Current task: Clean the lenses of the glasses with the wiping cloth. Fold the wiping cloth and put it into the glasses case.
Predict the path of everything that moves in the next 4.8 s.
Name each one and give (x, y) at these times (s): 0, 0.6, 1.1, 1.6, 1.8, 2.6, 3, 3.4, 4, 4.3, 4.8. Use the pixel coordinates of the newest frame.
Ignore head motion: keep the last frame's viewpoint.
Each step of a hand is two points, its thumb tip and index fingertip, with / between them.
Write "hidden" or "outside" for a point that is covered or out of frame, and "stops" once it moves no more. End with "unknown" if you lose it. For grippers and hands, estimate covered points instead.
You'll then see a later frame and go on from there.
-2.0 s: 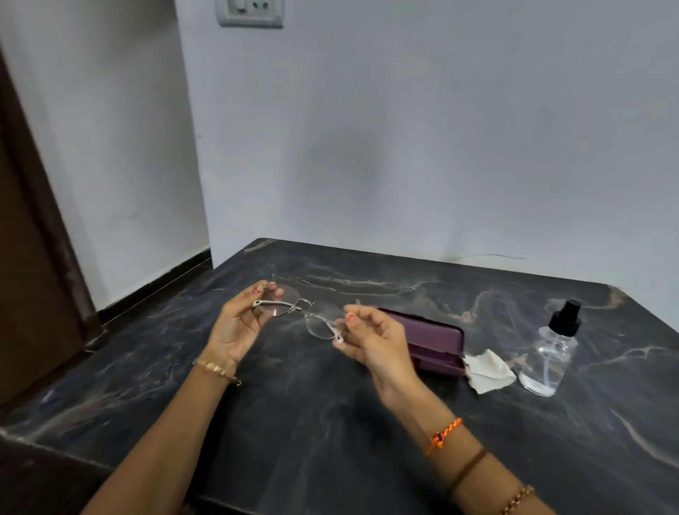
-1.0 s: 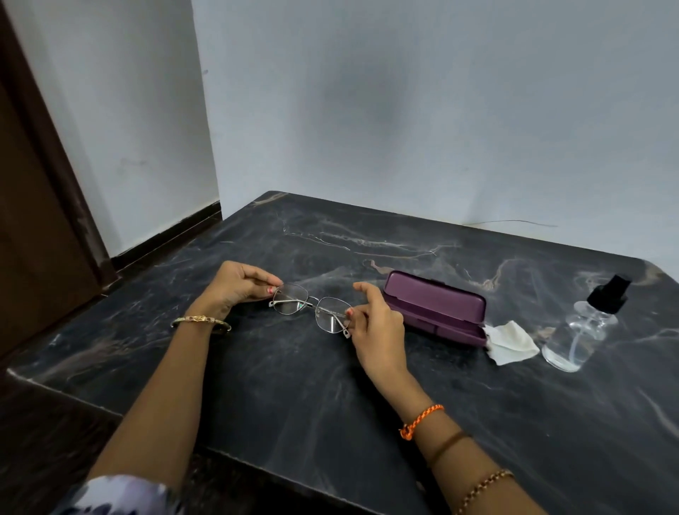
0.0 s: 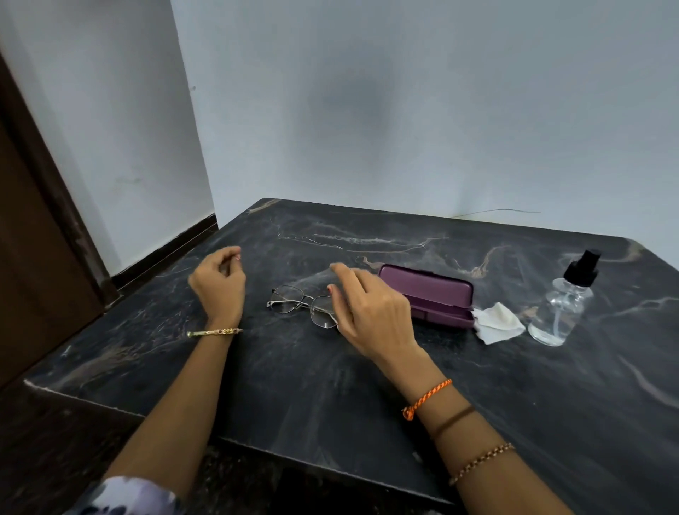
white wiping cloth: (496, 323) (496, 323) (479, 316) (484, 311) (487, 290) (418, 281) (417, 284) (406, 279) (410, 286) (423, 265) (420, 287)
left hand: (235, 257)/(237, 248) (387, 270)/(384, 251) (404, 288)/(405, 277) (403, 279)/(406, 275) (402, 278)/(405, 271) (407, 277)/(398, 252) (406, 277)/(395, 250) (387, 266)/(380, 247) (395, 261)/(393, 244) (389, 250)/(388, 232) (381, 275)/(380, 264)
right hand: (333, 283)/(336, 267) (489, 273)/(484, 265) (494, 316)/(493, 305) (509, 299)/(497, 282) (505, 277)/(498, 263) (431, 276)/(436, 259) (433, 260)/(416, 266) (417, 287)/(418, 270) (389, 304)/(399, 276) (428, 276)/(434, 268) (450, 287)/(459, 284)

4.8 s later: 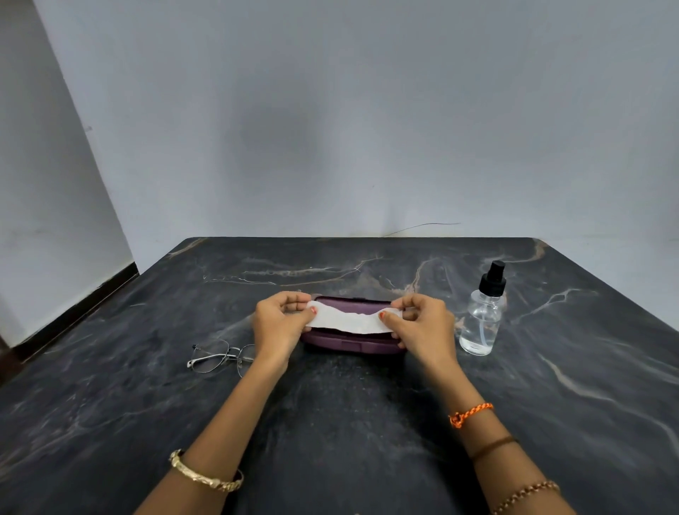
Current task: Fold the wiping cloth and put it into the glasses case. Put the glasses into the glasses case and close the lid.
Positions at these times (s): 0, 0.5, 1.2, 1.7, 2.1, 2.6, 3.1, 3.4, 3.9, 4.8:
metal-framed glasses: (228, 357) (228, 357) (228, 357) (228, 357) (228, 357) (228, 357) (228, 357) (228, 357) (222, 363) (265, 329)
white wiping cloth: (350, 320) (353, 341) (351, 344) (354, 346) (354, 344) (349, 343) (356, 345) stops
left hand: (313, 310)/(311, 299) (319, 324)/(320, 313) (321, 334)/(324, 321) (336, 328)/(336, 326) (332, 324)/(335, 322) (329, 319)/(335, 315) (269, 293)/(274, 288) (184, 313)/(186, 312) (191, 354)/(204, 343) (232, 330)/(235, 318)
right hand: (382, 312)/(390, 308) (383, 329)/(390, 319) (386, 336)/(391, 318) (376, 334)/(381, 334) (374, 333)/(378, 331) (373, 324)/(375, 324) (339, 338)/(330, 329) (310, 370)/(298, 351) (293, 371)/(296, 365) (326, 326)/(329, 327)

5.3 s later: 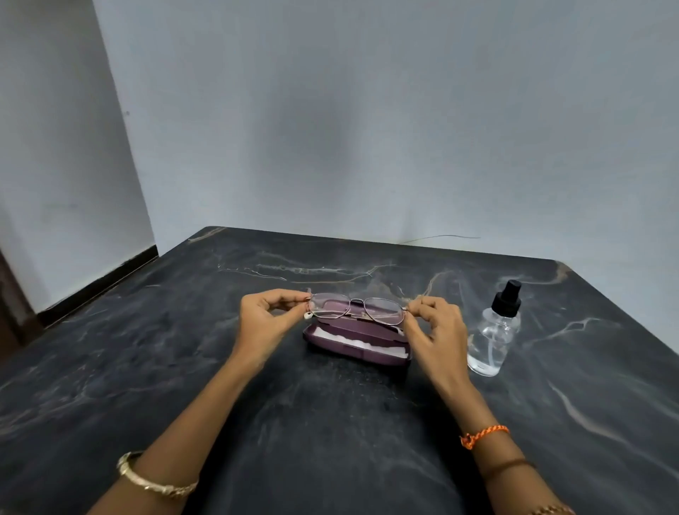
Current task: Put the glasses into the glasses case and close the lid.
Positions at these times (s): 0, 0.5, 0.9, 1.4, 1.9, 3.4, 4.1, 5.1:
metal-framed glasses: (356, 309) (366, 316) (362, 333) (359, 340) (359, 340) (357, 343) hidden hidden
left hand: (312, 307)/(311, 298) (323, 311)/(320, 303) (318, 323)/(318, 315) (314, 329)/(319, 318) (316, 322)/(317, 307) (329, 358)/(309, 290) (332, 352)/(344, 315) (334, 351)/(344, 309)
right hand: (406, 313)/(399, 320) (409, 324)/(409, 333) (406, 344)/(405, 349) (404, 346)/(403, 347) (403, 343)/(402, 342) (369, 371)/(386, 292) (367, 361)/(370, 324) (371, 340)/(365, 315)

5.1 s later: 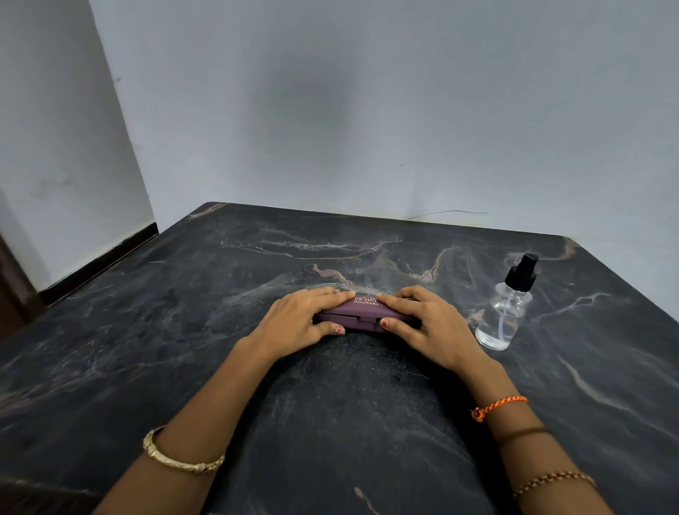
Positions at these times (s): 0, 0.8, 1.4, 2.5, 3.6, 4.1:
left hand: (344, 327)/(353, 285) (343, 324)/(352, 287) (342, 322)/(353, 284) (342, 321)/(353, 284) (352, 336)/(346, 273) (355, 323)/(338, 272)
right hand: (381, 316)/(375, 291) (380, 316)/(375, 290) (379, 316)/(374, 290) (378, 318)/(374, 290) (366, 339)/(376, 288) (374, 321)/(390, 276)

